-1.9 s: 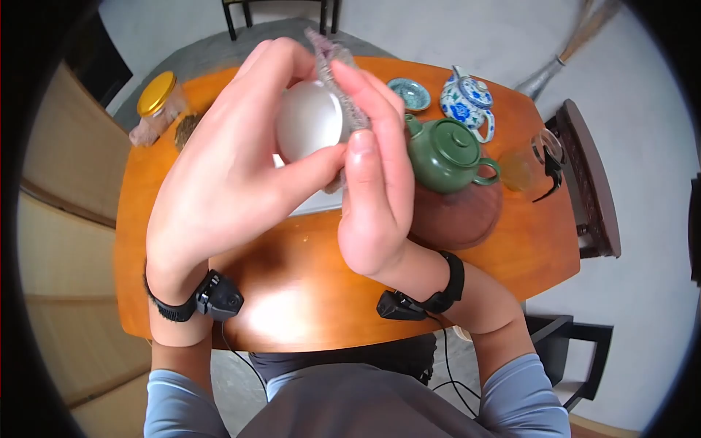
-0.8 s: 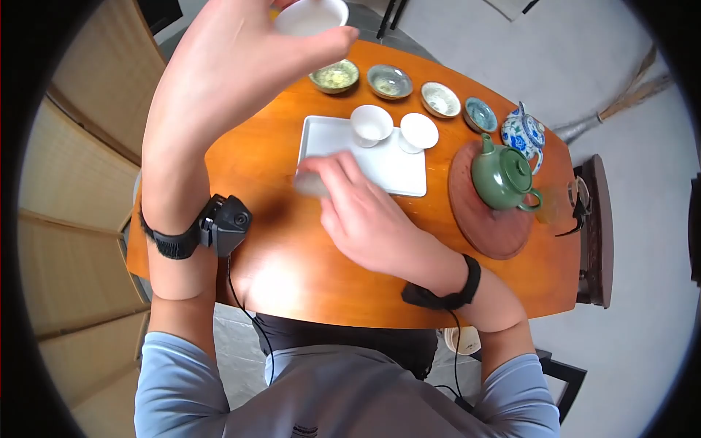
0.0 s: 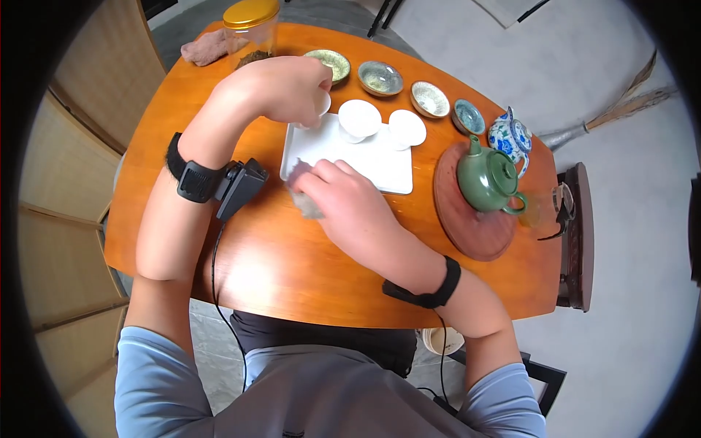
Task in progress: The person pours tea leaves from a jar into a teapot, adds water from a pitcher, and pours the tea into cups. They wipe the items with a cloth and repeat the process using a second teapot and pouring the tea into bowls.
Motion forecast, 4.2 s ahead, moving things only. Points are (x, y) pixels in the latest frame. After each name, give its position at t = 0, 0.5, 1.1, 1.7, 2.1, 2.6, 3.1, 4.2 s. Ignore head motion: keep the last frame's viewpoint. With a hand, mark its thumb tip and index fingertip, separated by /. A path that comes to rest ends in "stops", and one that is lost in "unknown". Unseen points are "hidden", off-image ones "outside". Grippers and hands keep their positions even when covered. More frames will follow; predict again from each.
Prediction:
purple and grey cloth: (303, 191) (339, 208) (316, 178) (384, 191) (400, 219) (407, 270) (534, 255) (535, 268)
left hand: (309, 114)/(315, 89) (299, 141)/(314, 102) (304, 137)/(328, 92) (297, 136)/(321, 95) (299, 139)/(326, 92) (315, 126)/(338, 72) (393, 226)/(419, 187) (367, 194)/(370, 188)
right hand: (316, 204)/(307, 194) (354, 225)/(339, 205) (335, 215)/(326, 167) (399, 213)/(394, 192) (404, 256)/(407, 220) (433, 302)/(421, 284) (543, 270)/(542, 261) (526, 196)/(515, 212)

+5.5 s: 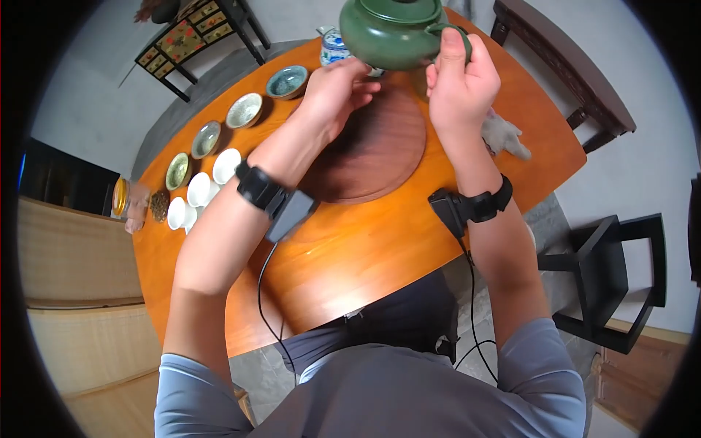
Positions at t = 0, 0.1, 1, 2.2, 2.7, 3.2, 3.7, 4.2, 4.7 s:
green teapot: (394, 28) (402, 27) (385, 18) (329, 51) (336, 52) (326, 56) stops
blue and white floral teapot: (337, 49) (338, 50) (319, 112) (301, 128) (301, 128) (301, 128) (289, 134) (302, 134) (289, 140)
blue and white teapot lid: (336, 39) (336, 39) (311, 96) (310, 105) (310, 105) (310, 105) (310, 105) (313, 102) (300, 112)
left hand: (369, 62)/(373, 64) (382, 48)/(383, 54) (341, 147)/(350, 151) (314, 214)/(308, 203) (313, 213)/(305, 205) (310, 212)/(303, 205) (310, 206)/(304, 203) (314, 204)/(313, 205) (307, 207)/(303, 202)
right hand: (447, 30)/(440, 55) (456, 29)/(447, 57) (439, 29)/(425, 54) (349, 38)/(350, 57) (363, 40)/(364, 53) (341, 46)/(364, 30) (313, 143)/(279, 99) (322, 130)/(298, 93) (314, 134)/(282, 100)

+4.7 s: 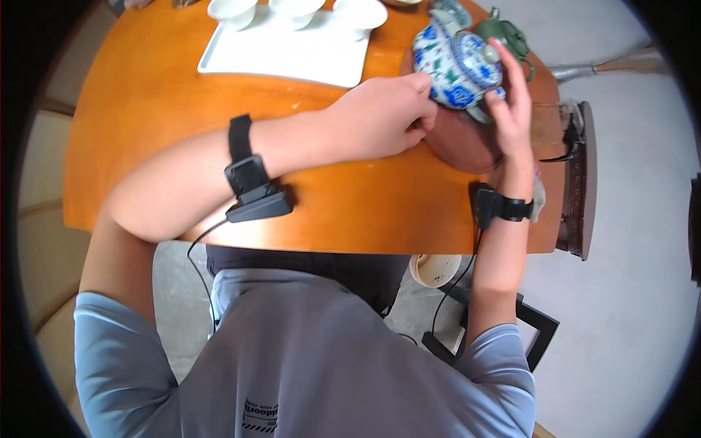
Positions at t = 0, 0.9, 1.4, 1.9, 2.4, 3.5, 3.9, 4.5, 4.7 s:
blue and white floral teapot: (456, 66) (455, 71) (451, 71) (449, 78) (449, 78) (449, 78) (449, 78) (449, 67) (450, 58)
blue and white teapot lid: (481, 59) (477, 61) (485, 64) (483, 67) (488, 68) (512, 91) (509, 88) (522, 96) (522, 96)
left hand: (417, 129)/(422, 123) (396, 168)/(427, 131) (398, 154)/(410, 140) (398, 154)/(403, 145) (397, 154)/(404, 143) (394, 186)/(412, 141) (393, 182)/(416, 134) (390, 181)/(419, 135) (391, 181)/(422, 134)
right hand: (487, 90)/(494, 43) (502, 88)/(488, 43) (455, 75)/(487, 39) (464, 79)/(485, 37) (495, 64)/(494, 49) (544, 87)/(521, 80) (526, 77)/(521, 66) (462, 95)/(488, 62) (455, 86)/(485, 63)

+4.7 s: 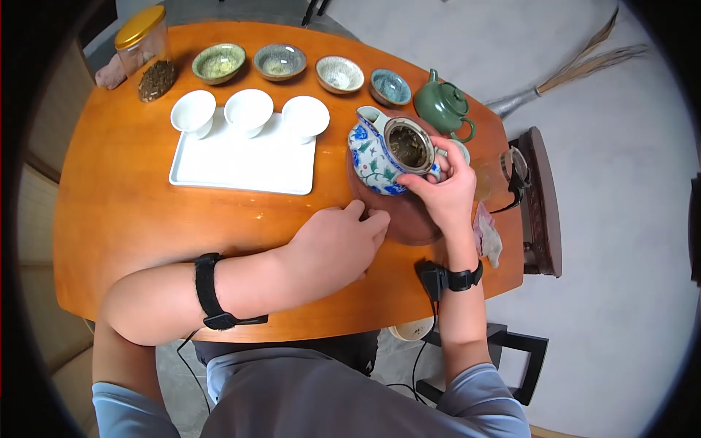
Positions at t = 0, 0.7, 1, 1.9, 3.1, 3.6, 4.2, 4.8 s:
clear jar of tea leaves: (149, 60) (149, 60) (149, 60) (149, 60) (153, 53) (274, 43) (331, 194) (422, 84)
gold jar lid: (140, 25) (140, 25) (140, 25) (140, 25) (144, 21) outside (468, 145) hidden
left hand: (351, 272)/(372, 226) (354, 274)/(377, 227) (354, 273)/(378, 227) (361, 274)/(384, 226) (167, 26)/(126, 28) (330, 49)/outside (430, 212)/(402, 115) (409, 119)/(486, 85)
right hand: (397, 176)/(424, 145) (386, 176)/(426, 131) (385, 171)/(426, 136) (391, 173)/(428, 135) (442, 151)/(447, 128) (412, 182)/(475, 76) (449, 175)/(441, 87) (623, 158)/(622, 114)

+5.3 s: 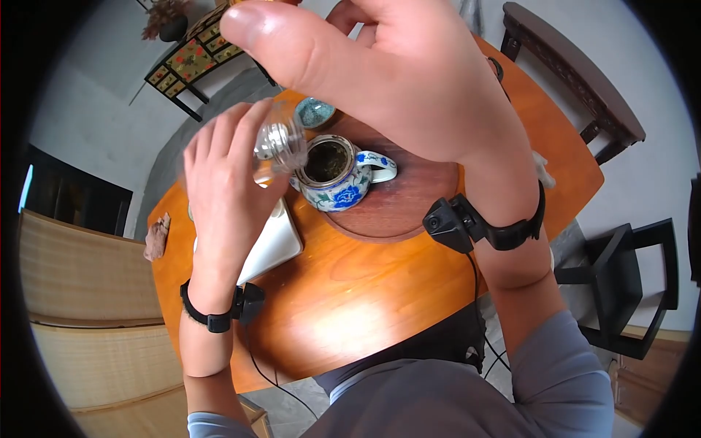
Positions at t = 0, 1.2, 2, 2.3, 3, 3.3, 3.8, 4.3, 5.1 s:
clear jar of tea leaves: (263, 143) (253, 233) (255, 245) (245, 228) (152, 228) (163, 230) stops
gold jar lid: hidden (205, 202) (211, 225) (199, 214) (126, 219) (142, 225) stops
glass pitcher with black handle: (412, 107) (412, 107) (412, 107) (412, 107) (412, 107) (412, 107) (412, 107) (412, 107) (440, 102)
left hand: (265, 169)/(260, 103) (246, 251)/(203, 166) (254, 274)/(202, 159) (248, 252)/(186, 161) (140, 212)/(115, 225) (156, 218)/(134, 232) (287, 285)/(275, 284) (316, 278)/(301, 286) (316, 270)/(303, 284)
right hand: (205, 59)/outside (233, 210)/(179, 203) (254, 225)/(192, 236) (220, 216)/(181, 200) (235, 152)/(182, 97) (249, 172)/(181, 156) (278, 83)/(245, 84) (512, 33)/(500, 34) (495, 61)/(498, 94)

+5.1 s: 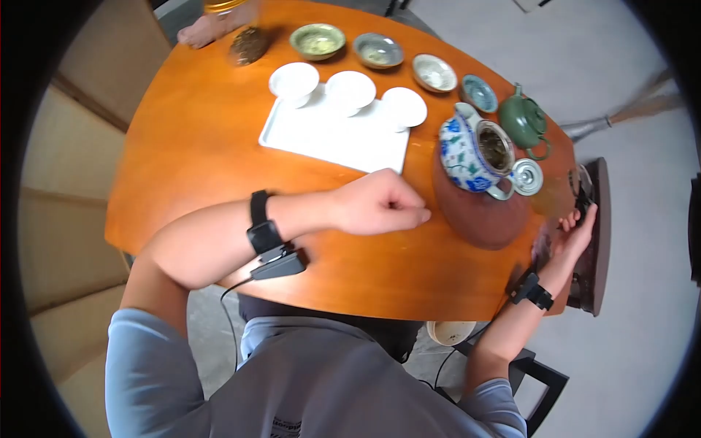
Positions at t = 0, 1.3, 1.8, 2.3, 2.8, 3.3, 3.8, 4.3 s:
glass pitcher with black handle: (567, 197) (589, 129) (579, 136) (564, 147) (558, 144) (558, 141) stops
left hand: (424, 218)/(387, 217) (426, 240)/(393, 229) stops
right hand: (595, 204)/(578, 218) (610, 153)/(598, 161) (589, 145)/(588, 149) (567, 144)/(575, 144) (559, 144)/(572, 139) (561, 143)/(573, 134) (558, 148)/(574, 136) (560, 147)/(580, 138)

